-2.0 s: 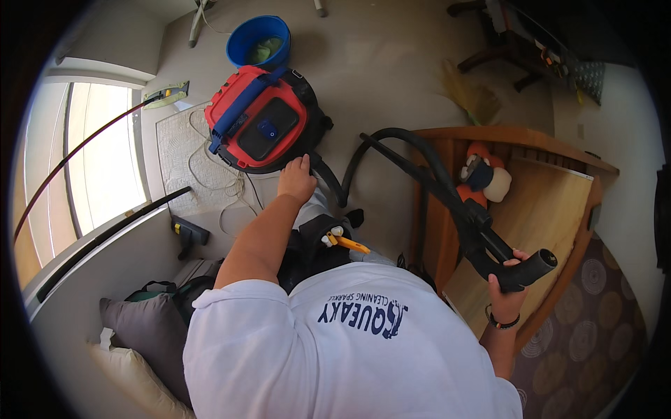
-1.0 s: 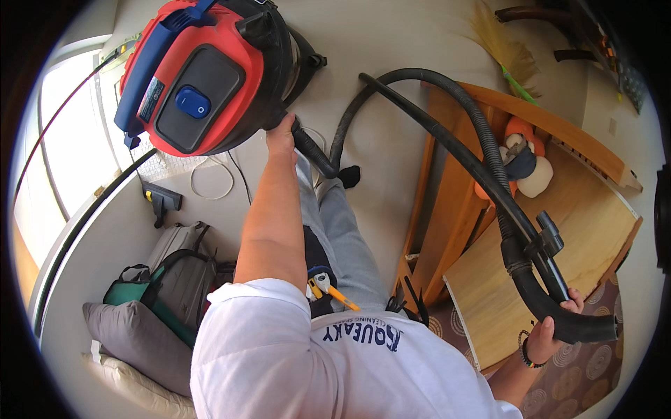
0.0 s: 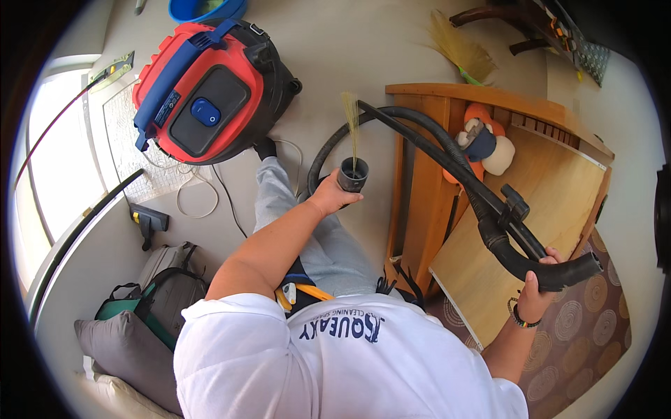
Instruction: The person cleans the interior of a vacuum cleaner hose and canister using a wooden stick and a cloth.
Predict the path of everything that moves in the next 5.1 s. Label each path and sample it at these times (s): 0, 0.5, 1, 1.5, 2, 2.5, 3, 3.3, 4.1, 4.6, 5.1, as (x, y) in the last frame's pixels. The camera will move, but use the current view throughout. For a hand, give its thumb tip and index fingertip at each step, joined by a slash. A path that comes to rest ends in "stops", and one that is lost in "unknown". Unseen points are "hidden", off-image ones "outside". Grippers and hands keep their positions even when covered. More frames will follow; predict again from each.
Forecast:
black flexible vacuum hose: (404, 113) (418, 126) (473, 245) (432, 311) (409, 330) (436, 360) (399, 340) (387, 335) (365, 335) (352, 315) (354, 313)
black vacuum wand with crevice nozzle: (461, 174) (474, 186) (502, 208) (496, 226) (486, 219) (482, 212) (471, 231) (465, 223) (457, 215) stops
bundle of broom straws: (352, 126) (328, 163) (417, 93) (458, 153) hidden (366, 76) stops
left hand: (359, 200)/(352, 176) (361, 276)/(374, 232) (464, 340)/(486, 305) outside/(531, 364) unknown
right hand: (530, 276)/(546, 259) (528, 277)/(541, 265) (483, 244)/(507, 226) (429, 268)/(439, 248) (402, 275)/(419, 249) (398, 250)/(402, 231) (393, 247)/(404, 219) (387, 234)/(391, 211) (367, 238)/(375, 207) (355, 235)/(372, 200) (359, 235)/(380, 202)

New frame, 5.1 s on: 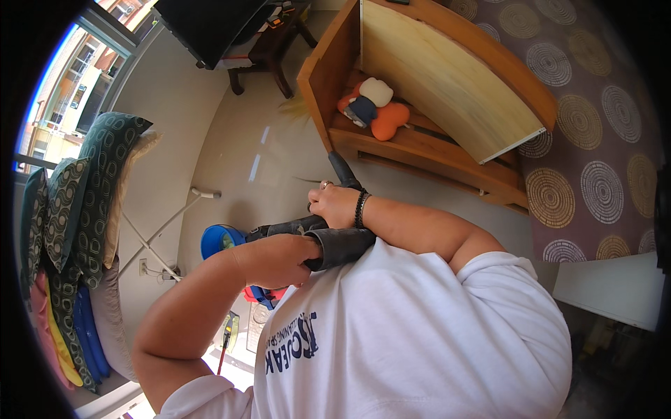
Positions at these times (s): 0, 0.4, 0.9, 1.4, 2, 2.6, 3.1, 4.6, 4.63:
black flexible vacuum hose: (340, 247) (343, 236) (368, 201) (526, 256) (560, 351) (577, 346) (592, 347) (605, 364) (605, 365)
black vacuum wand with crevice nozzle: (344, 173) (347, 166) (397, 152) (567, 236) (589, 342) (597, 365) (605, 352) (610, 377) (610, 378)
left hand: (301, 277)/(312, 265) (332, 262)/(342, 224) (353, 194)/(363, 165) (520, 245)/(532, 203) (561, 337)/(574, 324) (576, 354)/(576, 357) (595, 350)/(596, 350) (606, 375)/(605, 380) (606, 375)/(605, 379)
right hand: (326, 229)/(320, 213) (322, 213)/(323, 194) (437, 161)/(445, 137) (571, 265)/(584, 245) (579, 355)/(587, 350) (585, 368)/(590, 371) (602, 354)/(604, 355) (609, 384)/(607, 385) (609, 384)/(607, 385)

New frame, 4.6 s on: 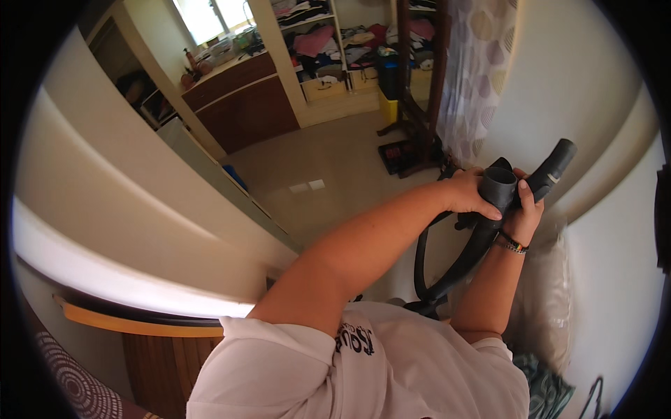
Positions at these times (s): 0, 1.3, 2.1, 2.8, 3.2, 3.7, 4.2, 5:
black flexible vacuum hose: (459, 270) (356, 131) (310, 86) (297, 105) (337, 130) (306, 96) (296, 106) (294, 110)
black vacuum wand with crevice nozzle: (497, 171) (318, 117) (294, 81) (305, 111) (288, 140) (295, 108) (303, 115) (298, 119)
thin wooden stick: hidden hidden hidden hidden hidden (402, 135) (312, 85) (305, 100)
left hand: (491, 220)/(497, 185) (306, 82)/(293, 78) (282, 83)/(284, 86) (288, 116)/(301, 113) (283, 142)/(291, 141) (272, 115)/(291, 113) (282, 124)/(298, 121) (290, 119)/(293, 125)
right hand: (523, 181)/(520, 170) (377, 102)/(377, 103) (387, 148)/(390, 154) (475, 187)/(480, 189) (422, 122)/(427, 126) (405, 126)/(405, 129) (325, 58)/(323, 62) (316, 85)/(315, 89)

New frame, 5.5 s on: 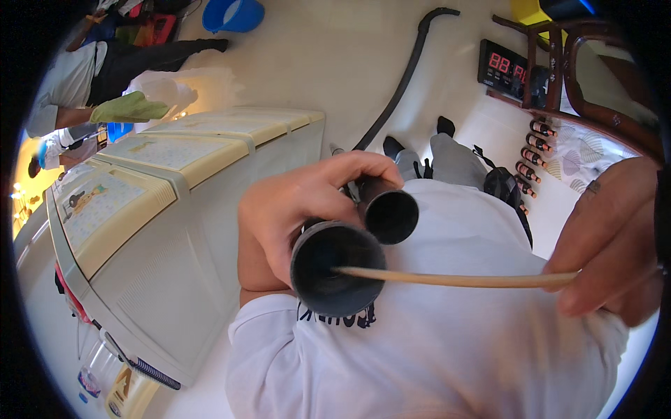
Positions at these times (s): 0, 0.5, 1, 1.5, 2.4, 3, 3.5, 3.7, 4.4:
black flexible vacuum hose: (392, 103) (378, 82) (369, 103) (363, 114) (361, 97) (357, 127) (368, 102) (372, 108) (362, 116)
black vacuum wand with crevice nozzle: (386, 209) (350, 205) (295, 201) (302, 181) (413, 151) (375, 226) (344, 228) (305, 192) (302, 187)
thin wooden stick: (461, 281) (438, 171) hidden hidden hidden (455, 200) (544, 126) hidden hidden
left hand: (360, 259)/(359, 214) (381, 211)/(424, 162) (418, 190)/(456, 151) (417, 205)/(462, 160) (349, 214)/(408, 155) (311, 299)/(385, 244) (362, 253)/(419, 215) (384, 232)/(444, 192) (401, 224)/(459, 177)
right hand: (588, 305)/(574, 303) (514, 174)/(480, 161) (467, 163)/(464, 160) (478, 185)/(467, 182) (529, 92)/(500, 68) (441, 260)/(425, 241) (443, 238)/(443, 231) (452, 215)/(458, 210) (480, 200)/(476, 198)

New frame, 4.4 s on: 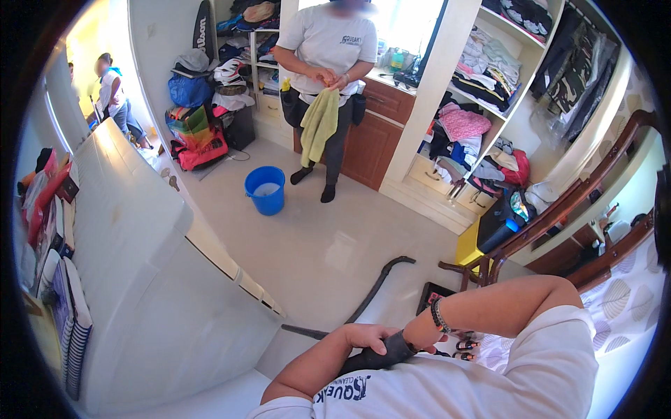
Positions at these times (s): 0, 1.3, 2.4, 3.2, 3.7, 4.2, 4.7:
black flexible vacuum hose: (367, 300) (354, 305) (362, 307) (356, 308) (355, 307) (355, 305) (335, 341)
black vacuum wand with crevice nozzle: (309, 332) (296, 343) (299, 345) (294, 344) (295, 340) (289, 354) (358, 321)
left hand: (383, 356)/(410, 344) (376, 347)/(403, 336) (379, 353)/(405, 338) (376, 352)/(402, 338) (377, 351)/(403, 336) (371, 345)/(398, 332) (328, 334)/(353, 319)
right hand: (426, 348)/(422, 351) (421, 332)/(413, 335) (417, 341)/(414, 341) (409, 345)/(410, 340) (413, 342)/(415, 340) (407, 336)/(406, 333) (487, 192)/(473, 174)

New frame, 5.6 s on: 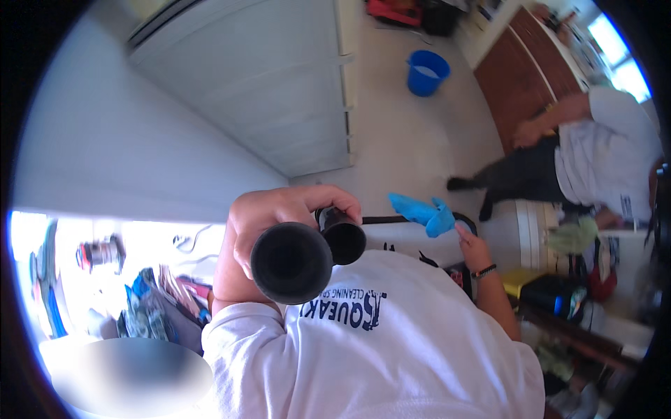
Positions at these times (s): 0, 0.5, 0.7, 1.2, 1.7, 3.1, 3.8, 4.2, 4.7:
black flexible vacuum hose: (380, 220) (244, 348) (168, 356) (104, 305) (120, 254) (85, 222) (61, 216) (55, 224) (59, 226)
black vacuum wand with crevice nozzle: (341, 237) (206, 336) (167, 338) (100, 287) (102, 228) (78, 210) (56, 220) (53, 214) (82, 191)
thin wooden stick: hidden hidden (231, 262) (134, 256) hidden hidden hidden hidden hidden
blue cloth: (424, 214) (348, 252) (231, 269) (133, 263) (105, 211) (74, 198) (57, 210) (53, 212) (58, 215)
left hand: (297, 290)/(321, 255) (205, 368)/(212, 356) (170, 362)/(175, 353) (109, 336)/(106, 288) (85, 257)/(89, 236) (56, 226)/(55, 219) (54, 234)/(52, 218) (54, 235)/(57, 219) (53, 219)/(58, 209)
right hand: (461, 239)/(457, 226) (374, 246)/(359, 237) (255, 265)/(235, 259) (135, 259)/(127, 252) (251, 240)/(250, 235) (169, 254)/(177, 249) (96, 198)/(97, 196) (87, 223)/(86, 221) (86, 206)/(84, 203)

